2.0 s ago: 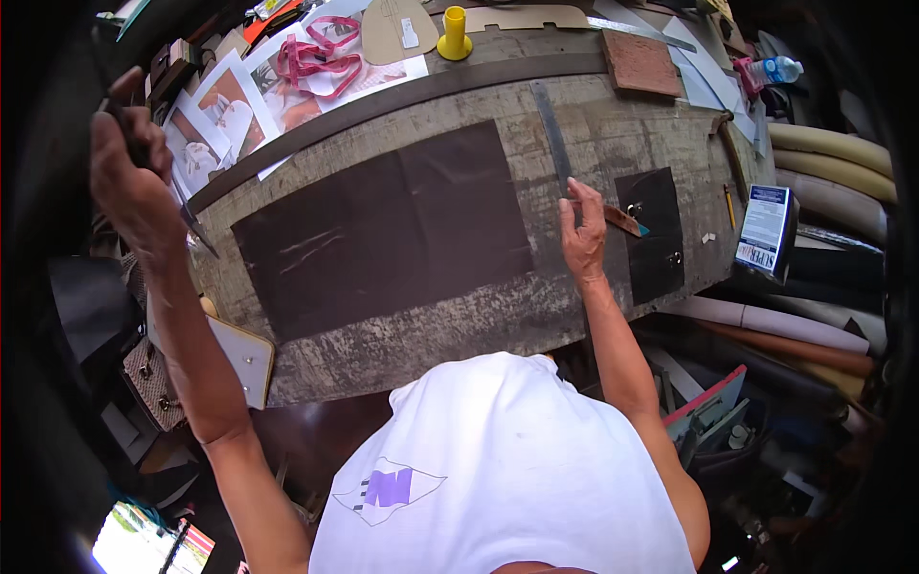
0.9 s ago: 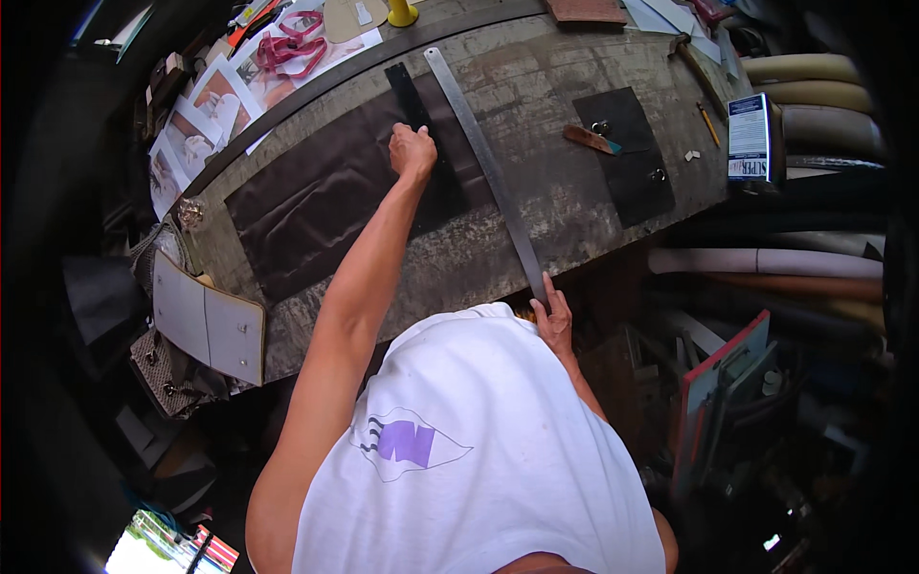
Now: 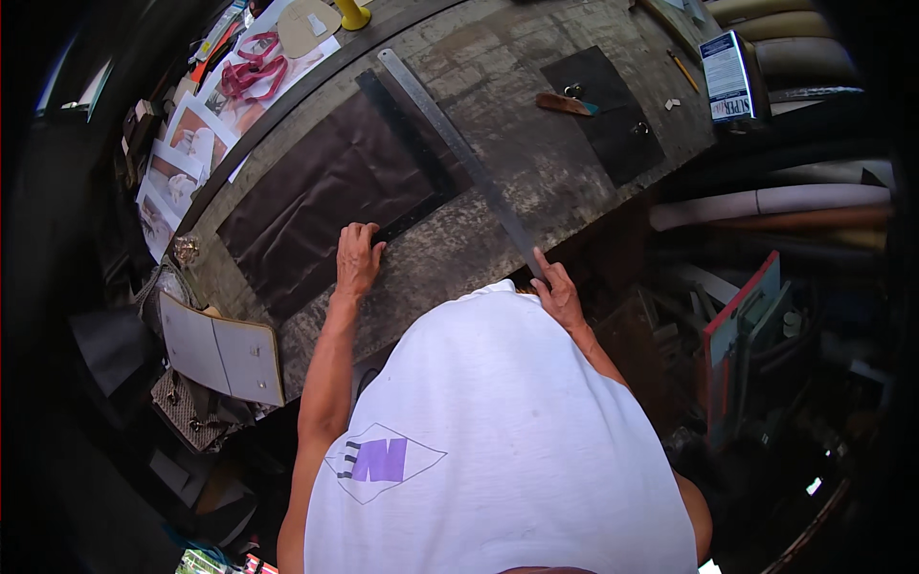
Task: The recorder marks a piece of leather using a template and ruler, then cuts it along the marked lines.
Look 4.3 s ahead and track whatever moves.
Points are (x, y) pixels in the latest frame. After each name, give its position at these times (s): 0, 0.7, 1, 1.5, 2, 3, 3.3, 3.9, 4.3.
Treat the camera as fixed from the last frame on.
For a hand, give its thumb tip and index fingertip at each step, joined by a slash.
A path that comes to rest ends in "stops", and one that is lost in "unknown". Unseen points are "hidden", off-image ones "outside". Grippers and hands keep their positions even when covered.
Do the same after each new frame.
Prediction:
left hand: (383, 244)/(376, 226) (389, 238)/(394, 216) (390, 233)/(394, 212) (392, 236)/(397, 214) (394, 237)/(395, 212) (385, 245)/(379, 228) (411, 183)/(401, 154) (426, 128)/(411, 98) (427, 127)/(418, 97)

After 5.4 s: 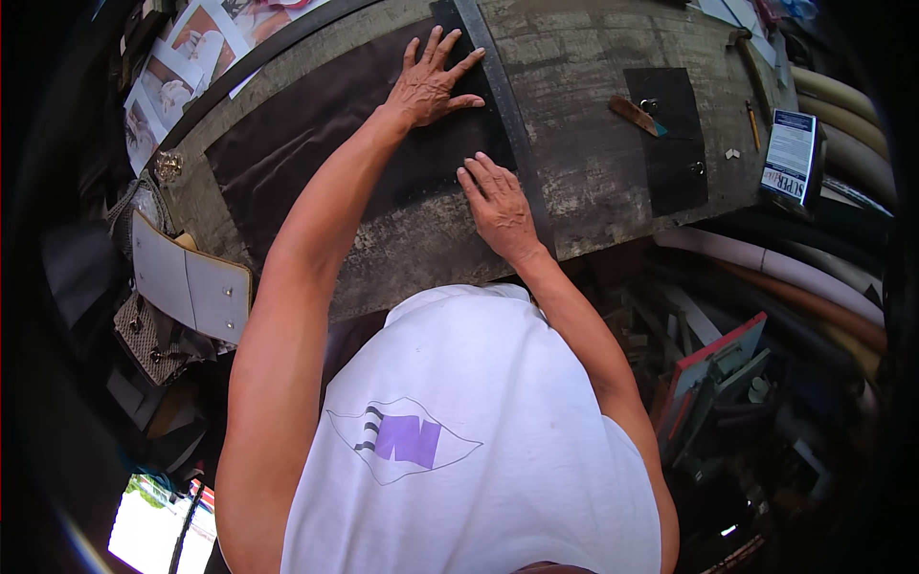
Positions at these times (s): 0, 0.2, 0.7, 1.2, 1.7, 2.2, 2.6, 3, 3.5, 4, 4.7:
brown and teal leather knife: (638, 116) (638, 116) (638, 116) (638, 116) (624, 111) (607, 118) (586, 156) (563, 81) (511, 10) (511, 13) (517, 38)
left hand: (482, 102)/(486, 53) (478, 101)/(482, 53) (477, 101)/(482, 55) (477, 103)/(481, 54) (481, 97)/(484, 49) (485, 100)/(485, 51) (483, 96)/(484, 51) (503, 110)/(482, 53) (511, 118)/(484, 41) (509, 138)/(484, 46) (508, 136)/(487, 43)
right hand: (481, 197)/(469, 170) (473, 195)/(461, 166) (475, 195)/(466, 166) (520, 181)/(510, 156) (632, 119)/(634, 104) (587, 108)/(602, 104) (590, 156)/(587, 145) (550, 76)/(550, 67) (501, 4)/(498, 2) (498, 8)/(496, 6) (502, 36)/(502, 32)

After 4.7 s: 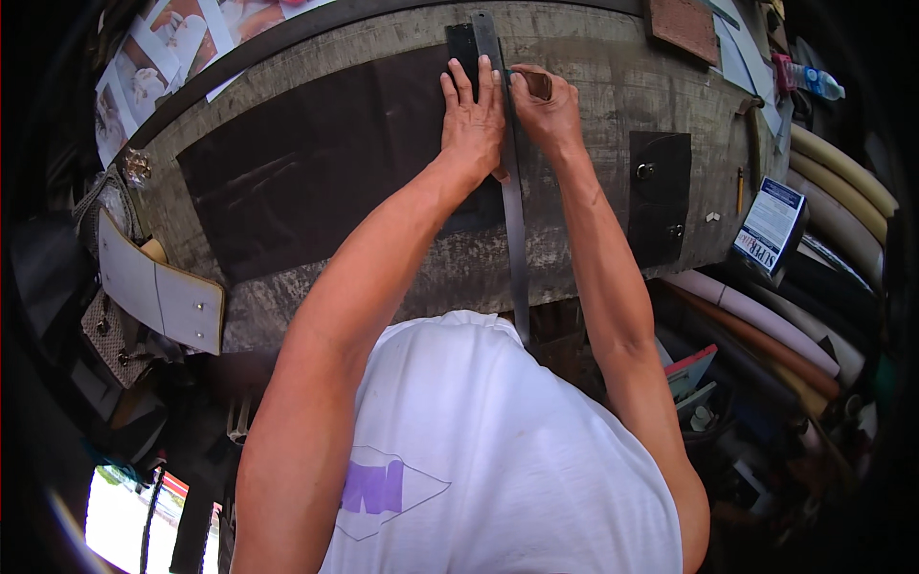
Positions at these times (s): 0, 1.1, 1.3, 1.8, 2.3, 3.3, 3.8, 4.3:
long steel ruler: (513, 191) (513, 191) (538, 192) (594, 180) stops
brown and teal leather knife: (531, 83) (511, 327) (543, 327) (599, 294) (616, 271) (554, 139) (573, 333) (608, 360)
left hand: (498, 176)/(494, 75) (504, 154)/(481, 63) (502, 119)/(484, 63) (540, 133)/(516, 87) (548, 129)/(523, 82) (308, 219)/(275, 207) unknown
right hand: (515, 77)/(514, 69) (518, 314)/(540, 287) (537, 316)/(559, 296) (592, 286)/(607, 273) (607, 268)/(617, 253) (565, 145)/(564, 138) (569, 337)/(574, 334) (601, 357)/(604, 359)

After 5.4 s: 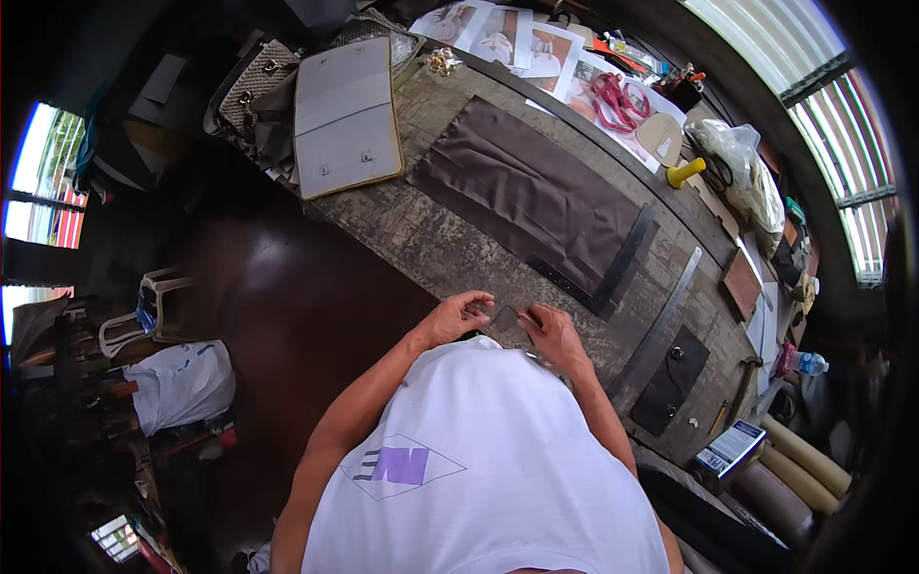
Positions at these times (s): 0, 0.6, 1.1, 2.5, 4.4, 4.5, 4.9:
dark brown leather sheet: (528, 198) (528, 198) (528, 198) (528, 198) (712, 246) (671, 209) (655, 367)
black L-shaped square ruler: (617, 273) (622, 262) (623, 264) (643, 131) stops
brown and teal leather knife: (514, 317) (593, 292) (607, 281) hidden hidden hidden hidden
grey bag panel with yellow edging: (345, 118) (345, 118) (345, 118) (352, 113) (559, 186) stops
left hand: (491, 321)/(495, 303) (428, 276)/(425, 271) (435, 223)/(428, 205) (326, 184)/(328, 192) (476, 231)/(499, 185) (495, 279)/(538, 220) (535, 259)/(542, 257)
right hand: (525, 323)/(531, 321) (586, 294)/(595, 295) (598, 286)/(620, 290) (648, 198)/(666, 191) unknown

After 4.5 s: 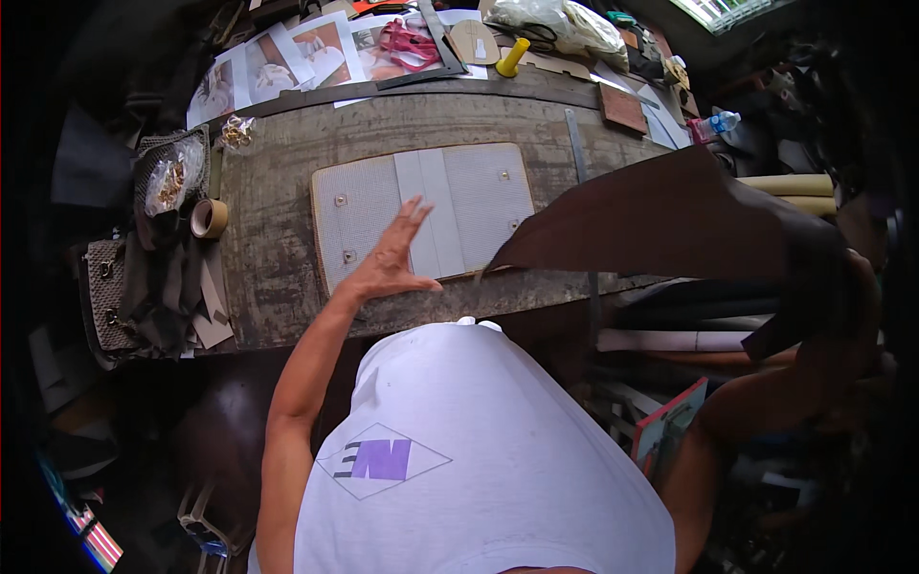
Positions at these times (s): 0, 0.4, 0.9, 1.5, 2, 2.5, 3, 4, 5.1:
dark brown leather sheet: (675, 230) (641, 265) (425, 245) (423, 235) (423, 233) (416, 222) (412, 233) (418, 236) (359, 247)
left hand: (434, 279)/(426, 204) (453, 239)/(456, 232) (318, 196)/(313, 193) (304, 246)/(292, 242) (289, 252)/(278, 248) (295, 251)/(288, 246) (303, 276)/(290, 268) (284, 280)/(274, 276) (231, 258)/(222, 256)
right hand: (840, 297)/(857, 258) (813, 229)/(820, 213) (555, 190)/(558, 197) (546, 221)/(555, 214) (538, 228)/(544, 219) (537, 221)/(542, 212) (538, 237)/(546, 225) (527, 248)/(536, 239) (454, 218)/(464, 209)

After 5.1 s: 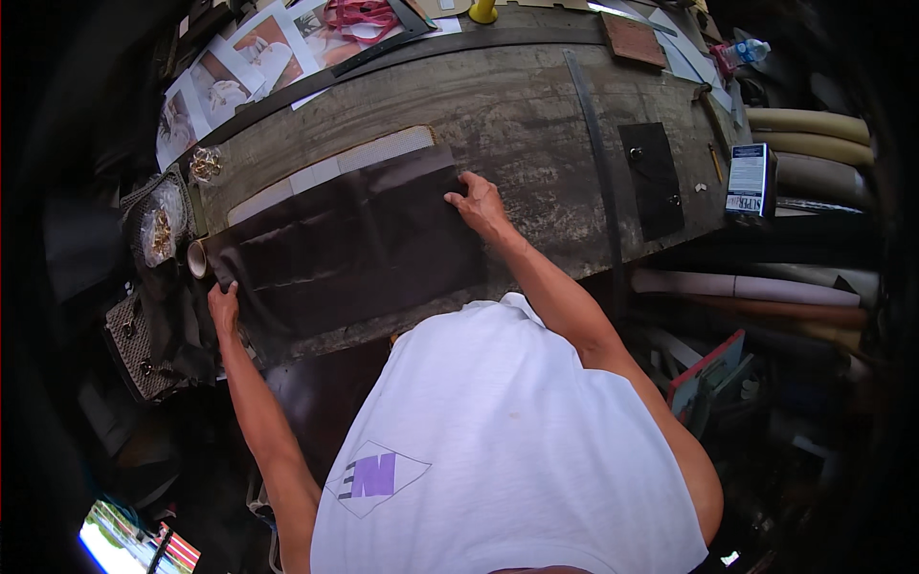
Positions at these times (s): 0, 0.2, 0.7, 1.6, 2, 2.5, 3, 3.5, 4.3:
dark brown leather sheet: (352, 251) (354, 234) (447, 131) (499, 183) stops
long steel ruler: (602, 165) (602, 165) (602, 165) (602, 165) (590, 177) (572, 180) stops
left hand: (236, 283)/(227, 281) (229, 261)/(227, 258) (223, 249)/(226, 239) (393, 195)/(391, 171) (529, 147)/(525, 119) (530, 142)/(531, 116) (530, 140)/(530, 115) (533, 148)/(526, 114) unknown
right hand: (448, 199)/(459, 184) (468, 168)/(478, 158) (626, 125)/(624, 113) (598, 272)/(620, 247) (589, 291)/(604, 266) (576, 298)/(588, 269) stops

